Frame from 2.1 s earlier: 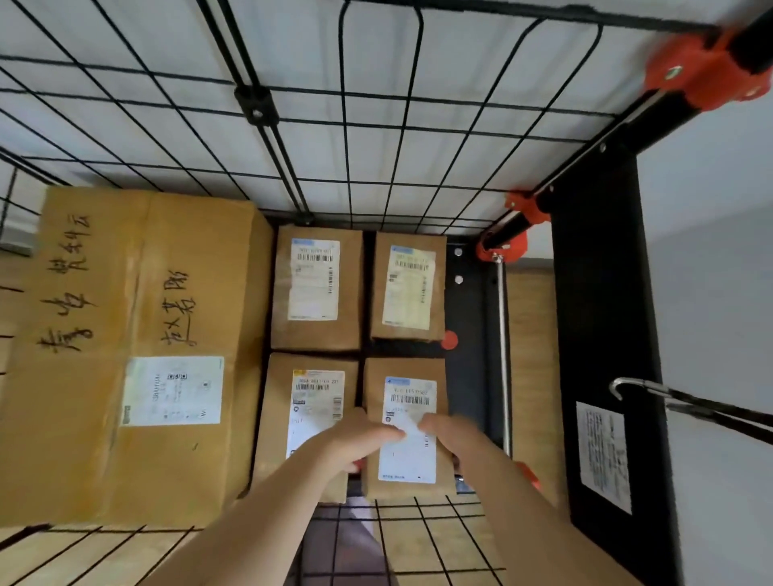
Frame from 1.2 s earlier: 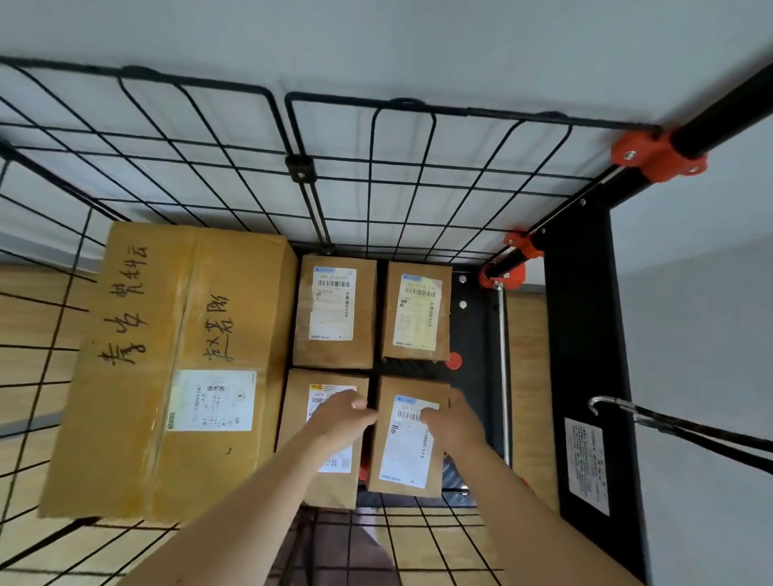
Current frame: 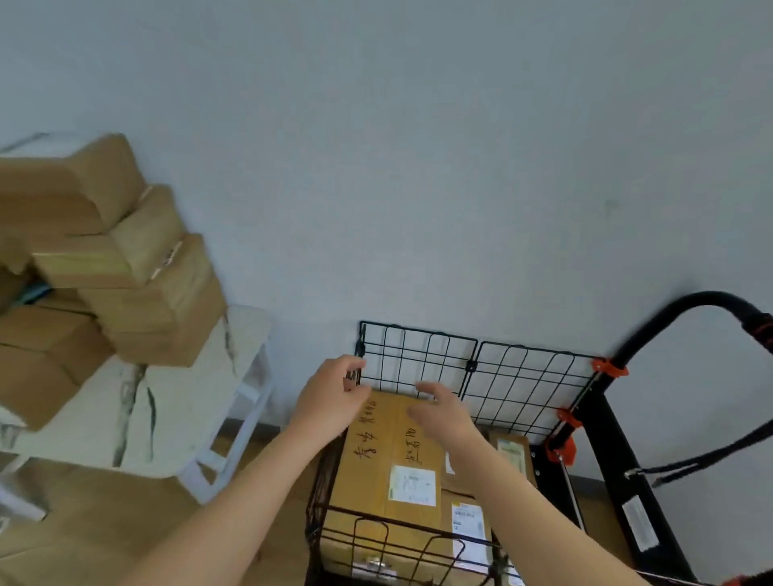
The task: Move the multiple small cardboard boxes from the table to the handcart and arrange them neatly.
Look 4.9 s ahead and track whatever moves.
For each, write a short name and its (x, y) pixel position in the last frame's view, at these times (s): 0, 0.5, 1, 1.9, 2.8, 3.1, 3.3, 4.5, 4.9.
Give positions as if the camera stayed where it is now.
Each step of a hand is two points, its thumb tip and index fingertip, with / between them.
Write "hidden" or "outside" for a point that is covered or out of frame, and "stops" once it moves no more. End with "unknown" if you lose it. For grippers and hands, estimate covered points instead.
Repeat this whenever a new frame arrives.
small cardboard box with yellow-marked label and red writing: (66, 185) (66, 185) (66, 185) (68, 187) (76, 144) (135, 179) (180, 218) (494, 388) (501, 388)
left hand: (369, 379)/(369, 355) (154, 337)/(162, 306) (10, 199)/(6, 165) outside/(26, 153) outside/(29, 112) (80, 158)/(100, 147) (135, 199)/(157, 190) (480, 380)/(466, 368) (485, 373)/(482, 367)
right hand: (409, 407)/(414, 382) (221, 363)/(238, 338) (106, 216)/(118, 208) (94, 156)/(94, 182) (77, 119)/(70, 127) (127, 163)/(123, 166) (171, 209)/(167, 210) (518, 393)/(523, 378) (522, 384)/(527, 376)

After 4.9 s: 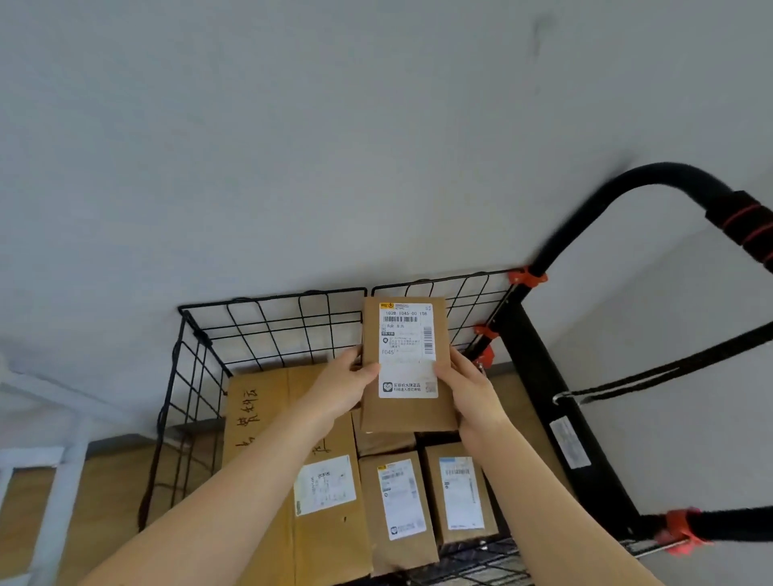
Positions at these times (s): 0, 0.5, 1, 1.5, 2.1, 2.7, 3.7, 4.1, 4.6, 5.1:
small cardboard box with yellow-marked label and red writing: (407, 362) (385, 396) (383, 398) (386, 406) stops
left hand: (380, 358)/(375, 340) (367, 401)/(364, 391) (373, 399)/(365, 384) (367, 406)/(359, 380) (306, 441)/(304, 394) outside unknown
right hand: (433, 358)/(438, 341) (404, 385)/(401, 374) (408, 394)/(401, 382) (431, 418)/(424, 407) (387, 456)/(369, 433) outside/(60, 546) outside outside outside unknown

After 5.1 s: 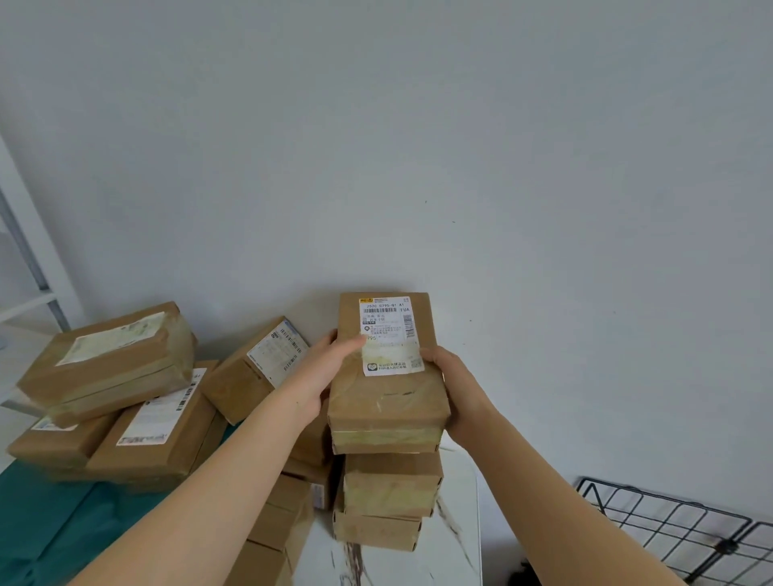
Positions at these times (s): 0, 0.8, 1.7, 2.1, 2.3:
small glossy taped box with yellow-stained label: (388, 370) (511, 418) outside outside outside
left hand: (368, 335)/(369, 328) (483, 392)/(475, 390) outside outside outside
right hand: (413, 352)/(410, 348) (553, 417)/(538, 416) outside outside outside

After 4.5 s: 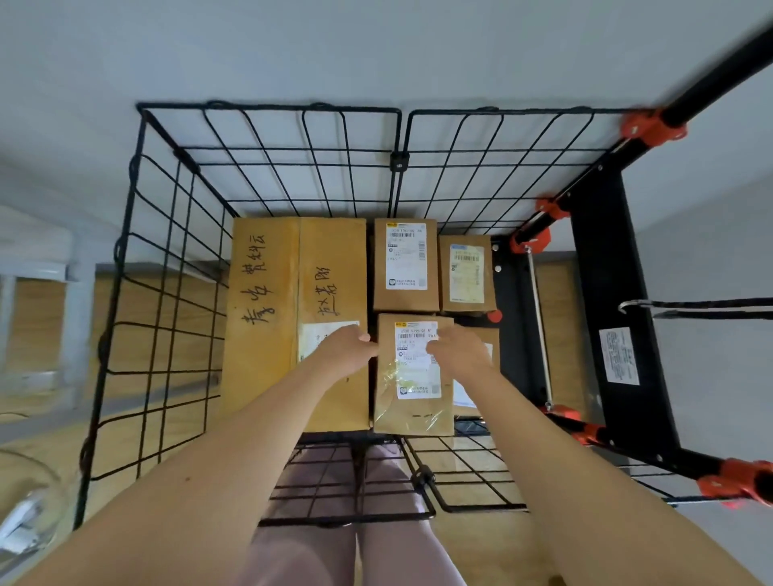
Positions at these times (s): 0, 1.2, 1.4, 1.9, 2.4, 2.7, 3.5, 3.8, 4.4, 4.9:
right hand: (431, 343)/(437, 327) outside unknown

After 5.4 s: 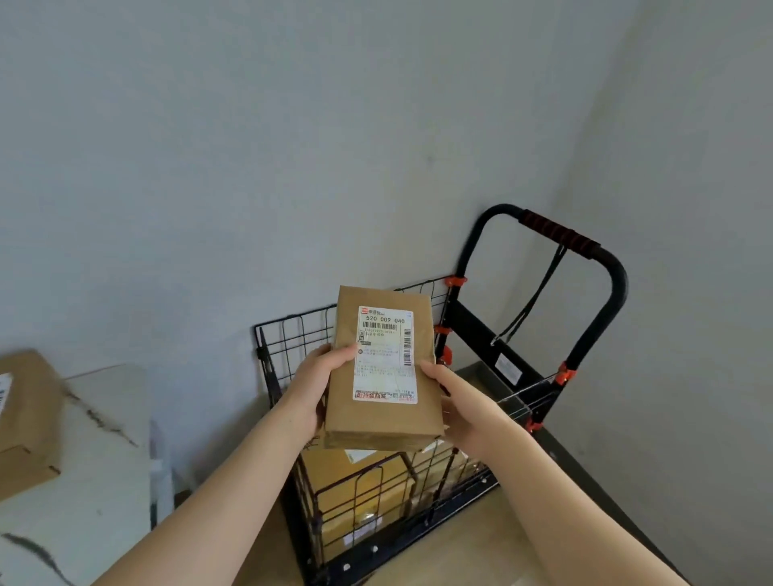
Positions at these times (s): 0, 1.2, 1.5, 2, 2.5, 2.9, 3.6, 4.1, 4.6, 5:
small cardboard box with red-marked yellowish label: (384, 366) (451, 310) (442, 329) (425, 369) (422, 377) (423, 371) stops
left hand: (360, 346)/(363, 346) (439, 288)/(428, 288) (431, 307)/(420, 309) (419, 352)/(410, 354) (419, 361)/(411, 363) (419, 353)/(403, 353) (390, 341)/(382, 336) (296, 383)/(284, 366) (75, 478)/(61, 449) outside
right hand: (419, 368)/(417, 379) (474, 296)/(474, 298) (462, 312)/(462, 317) (440, 350)/(439, 354) (434, 359)/(430, 362) (437, 354)/(434, 356) (422, 340)/(412, 342) (340, 372)/(329, 376) (186, 418)/(158, 428) (54, 416)/(19, 425)

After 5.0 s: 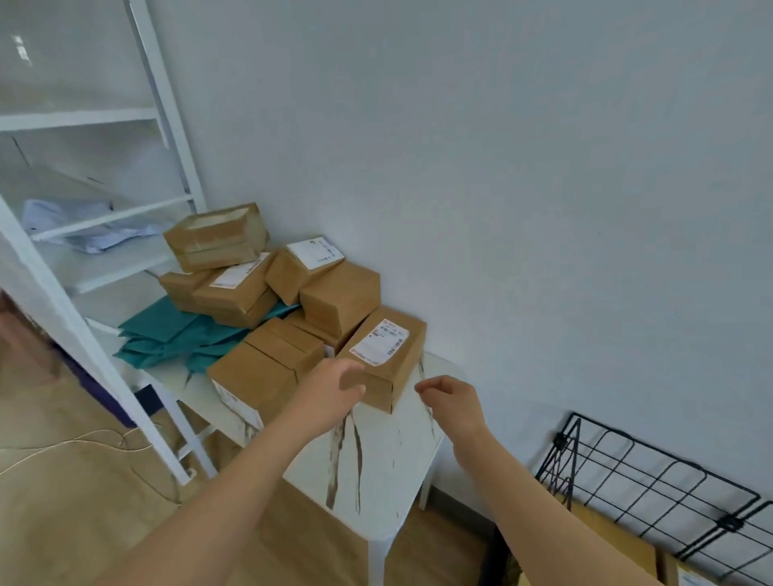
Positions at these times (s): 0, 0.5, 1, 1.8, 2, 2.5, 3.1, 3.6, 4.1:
small cardboard box with red-marked white label: (383, 353) (383, 353) (381, 351) (402, 371) (410, 367) (424, 374) (479, 431) (618, 553) outside
left hand: (365, 379)/(366, 357) (365, 325)/(359, 305) (365, 328)/(365, 318) (379, 350)/(378, 329) (382, 341)/(380, 324) (402, 342)/(404, 341) (445, 390)/(451, 383) (608, 528)/(601, 497) outside
right hand: (429, 394)/(413, 386) (410, 340)/(400, 334) (407, 347)/(410, 344) (408, 368)/(414, 377) (415, 364)/(421, 373) (422, 375)/(426, 375) (456, 444)/(475, 447) outside outside

